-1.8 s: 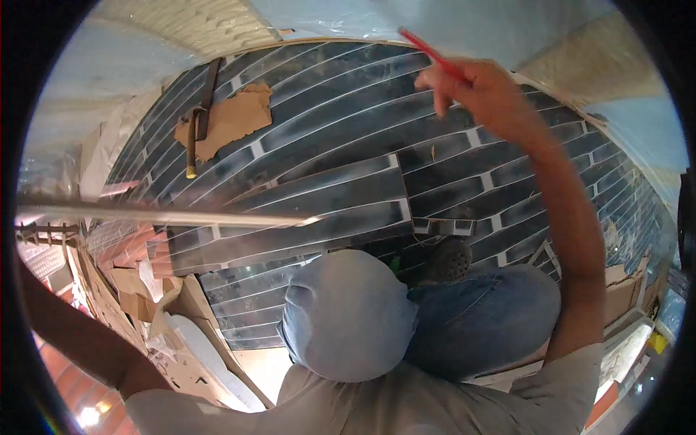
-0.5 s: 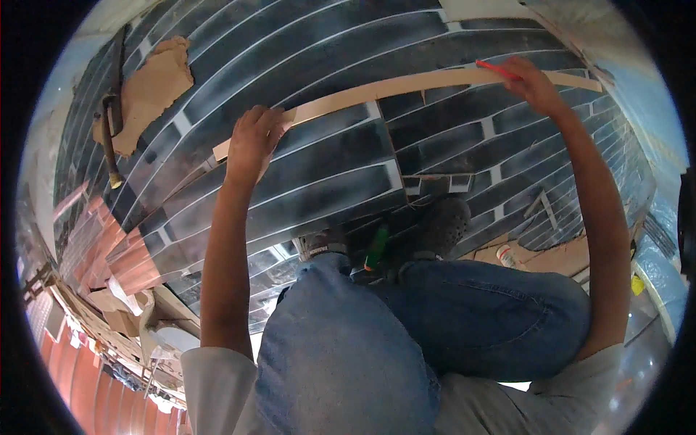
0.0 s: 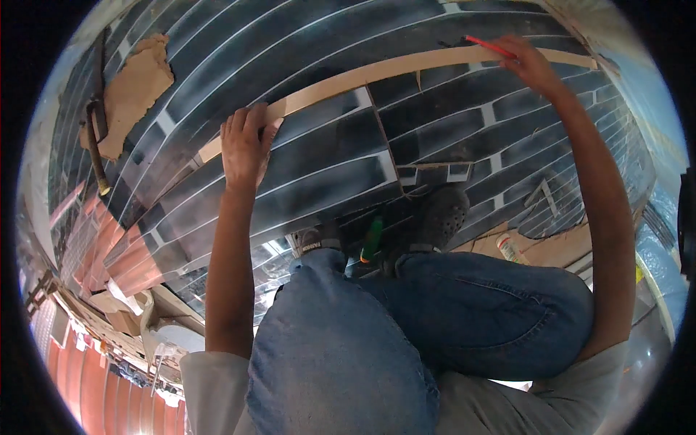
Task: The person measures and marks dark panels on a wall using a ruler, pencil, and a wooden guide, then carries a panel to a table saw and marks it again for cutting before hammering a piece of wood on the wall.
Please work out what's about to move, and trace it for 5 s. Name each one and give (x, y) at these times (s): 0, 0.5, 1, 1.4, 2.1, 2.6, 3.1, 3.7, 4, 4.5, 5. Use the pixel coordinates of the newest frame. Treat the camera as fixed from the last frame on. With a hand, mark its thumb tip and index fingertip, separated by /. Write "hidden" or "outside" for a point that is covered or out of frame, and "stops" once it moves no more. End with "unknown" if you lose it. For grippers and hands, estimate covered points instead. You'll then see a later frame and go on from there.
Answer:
red pencil: (490, 47) (487, 49) (487, 47) (485, 46) (255, 146) (206, 114) (201, 111) (197, 118) (197, 120) (204, 115) (224, 141)
long wooden strip: (408, 63) (402, 66) (396, 68) (386, 70) (296, 102) (258, 115) (260, 113) (259, 115) (260, 114) (260, 111) (272, 93)
left hand: (276, 122)/(266, 106) (269, 127)/(259, 110) (272, 125)/(263, 107) (276, 126)/(267, 110) (284, 124)/(274, 108) (286, 120)/(275, 100) (291, 122)/(284, 100) (291, 118)/(283, 99) (292, 118)/(283, 99) (294, 117)/(284, 98) (303, 95)/(295, 75)
right hand: (503, 63)/(494, 42) (499, 63)/(490, 43) (503, 60)/(495, 39) (499, 59)/(490, 42) (222, 166)/(224, 157) (203, 146)/(214, 138) (205, 141)/(220, 135) (202, 143)/(213, 137) (200, 145)/(211, 137) (191, 150)/(198, 142) (204, 157)/(207, 152)

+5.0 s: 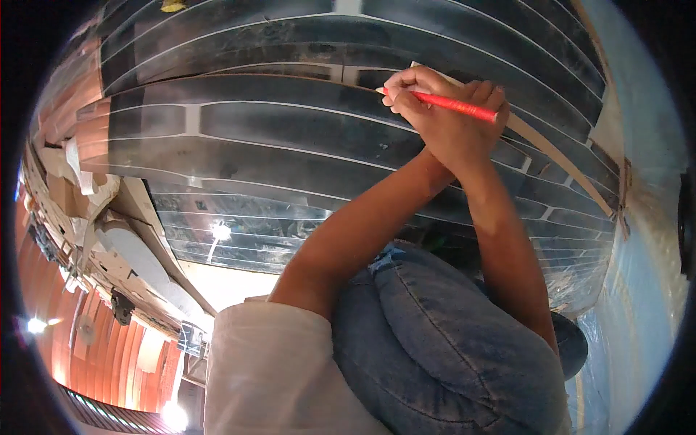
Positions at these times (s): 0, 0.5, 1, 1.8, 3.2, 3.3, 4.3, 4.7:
red pencil: (439, 101) (436, 64) (432, 88) (427, 121) (584, 162) (593, 161) (501, 189) (523, 210)
long wooden strip: (533, 136) (541, 136) (541, 136) (541, 136) (554, 84) (572, 82) (513, 168) (522, 177)
dark brick-pattern panel: (307, 136) (309, 140) (309, 143) (310, 141) (330, 94) (330, 90) (451, 112) (451, 112)
left hand: (495, 121)/(502, 101) (347, 88)/(337, 73) (352, 92)/(334, 83) (352, 92)/(333, 80) (345, 52)/(321, 42) (345, 44)/(322, 36) (345, 101)/(352, 84) (359, 88)/(367, 66)
right hand: (395, 86)/(395, 83) (391, 74)/(392, 80) (388, 81)/(395, 80) (386, 98)/(394, 91) (582, 151)/(589, 142) (592, 147)/(599, 139) (493, 181)/(507, 165) (512, 201)/(530, 188)

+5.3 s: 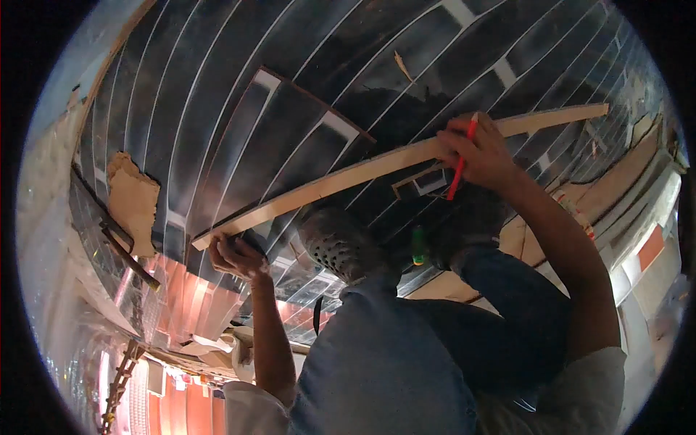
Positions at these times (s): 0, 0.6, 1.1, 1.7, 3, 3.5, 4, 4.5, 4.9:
red pencil: (463, 157) (471, 160) (475, 133) (474, 125) (450, 135) (445, 131) (432, 137) (203, 202) (207, 201)
long wooden strip: (386, 163) (352, 172) (304, 173) (297, 171) (359, 148) (347, 151) (301, 175) (262, 199) (251, 205)
left hand: (236, 240)/(220, 235) (236, 227)/(218, 219) (231, 223)/(209, 218) (228, 224)/(204, 220) (234, 211)/(201, 223) (248, 210)/(198, 227) (260, 196)/(200, 224) (263, 190)/(203, 219) (266, 189)/(203, 220)
right hand: (447, 156)/(444, 136) (454, 143)/(451, 123) (459, 128)/(448, 106) (460, 122)/(447, 101) (435, 137)/(427, 114) (434, 130)/(421, 109) (390, 123)/(371, 96) (199, 218)/(196, 212) (202, 217)/(197, 210)

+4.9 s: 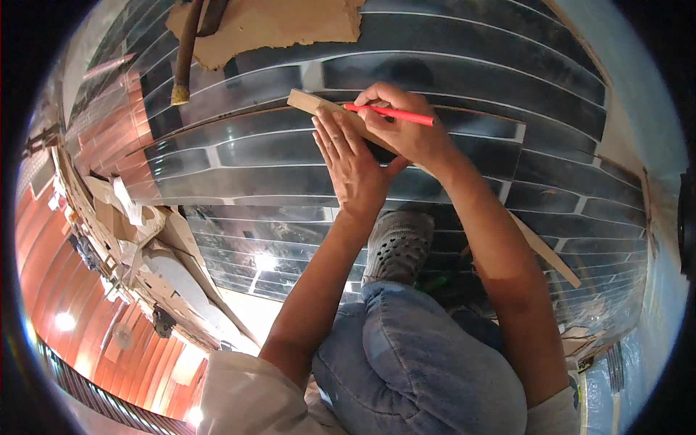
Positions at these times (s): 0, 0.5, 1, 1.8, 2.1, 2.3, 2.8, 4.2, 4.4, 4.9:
red pencil: (389, 113) (386, 113) (383, 108) (386, 102) (381, 97) (382, 95) (490, 180) (429, 137) (524, 207) (520, 241)
long wooden strip: (419, 163) (424, 169) (427, 168) (429, 168) (429, 168) (432, 169) (440, 174) (447, 173) (454, 178) (464, 200)
left hand: (406, 157)/(338, 111) (404, 155)/(337, 112) (407, 154)/(336, 110) (404, 155)/(336, 112) (402, 155)/(334, 112) (403, 155)/(336, 111) (402, 155)/(333, 113) (403, 151)/(336, 111) (403, 151)/(336, 110) (382, 158)/(339, 125)
right hand: (363, 114)/(364, 103) (361, 115)/(363, 105) (359, 108)/(359, 101) (357, 106)/(358, 100) (358, 107)/(359, 101) (358, 106)/(361, 101) (470, 185)/(476, 175) (410, 142)/(409, 135) (512, 209)/(511, 204) (515, 246)/(520, 231)

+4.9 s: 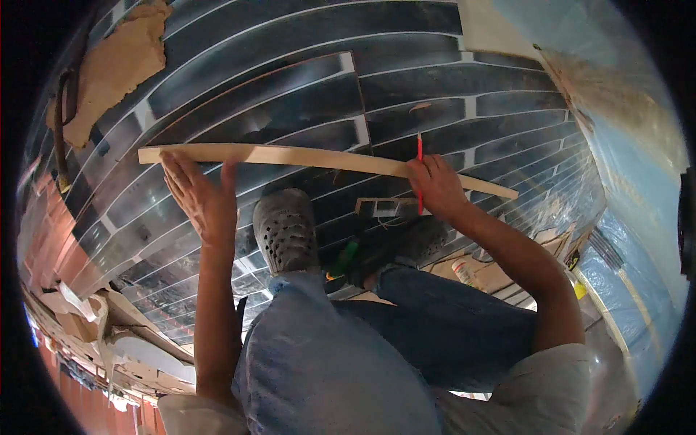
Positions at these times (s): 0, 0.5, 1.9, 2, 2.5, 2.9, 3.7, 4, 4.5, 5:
red pencil: (420, 174) (486, 145) (596, 429) hidden hidden hidden hidden hidden hidden hidden
long wooden strip: (337, 160) (399, 56) hidden hidden hidden hidden hidden hidden hidden hidden
dark brick-pattern panel: (234, 174) (199, 177) hidden hidden hidden hidden hidden outside outside outside
left hand: (230, 158)/(178, 147) (173, 141)/(155, 128) unknown
right hand: (417, 181)/(415, 164) (476, 142)/(477, 130) (605, 389)/(608, 377) unknown

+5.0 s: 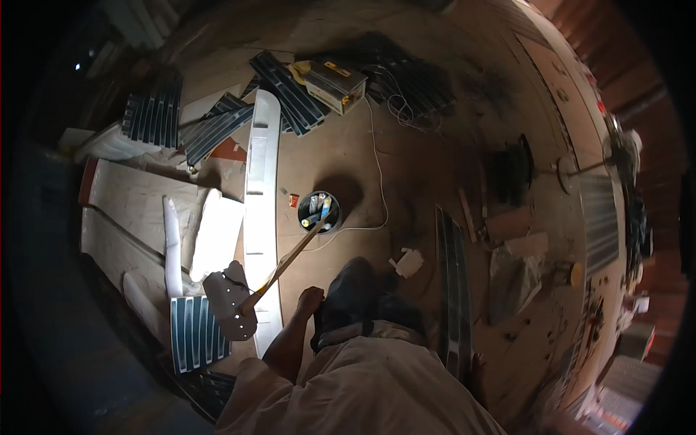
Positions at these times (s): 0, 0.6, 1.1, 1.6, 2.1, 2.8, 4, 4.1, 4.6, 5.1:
dark brick-pattern panel: (456, 304) (441, 159) (380, 96) (323, 73) (315, 66) (312, 33) (253, 30) (255, 34) (293, 67) (324, 92)
left hand: (329, 290)/(330, 294) (331, 206)/(331, 206) (298, 173)/(301, 177) (248, 146)/(250, 150) (224, 78)/(225, 81) (247, 30)/(246, 34) (301, 3)/(302, 6) (301, 2)/(302, 5) (333, 28)/(335, 30) (388, 86)/(391, 88)
right hand: (471, 369)/(480, 360) (492, 195)/(493, 191) (433, 100)/(435, 102) (361, 71)/(365, 73) (340, 67)/(345, 69) (308, 36)/(311, 49) (230, 34)/(222, 39) (235, 38)/(226, 42) (271, 71)/(264, 75) (298, 102)/(291, 104)

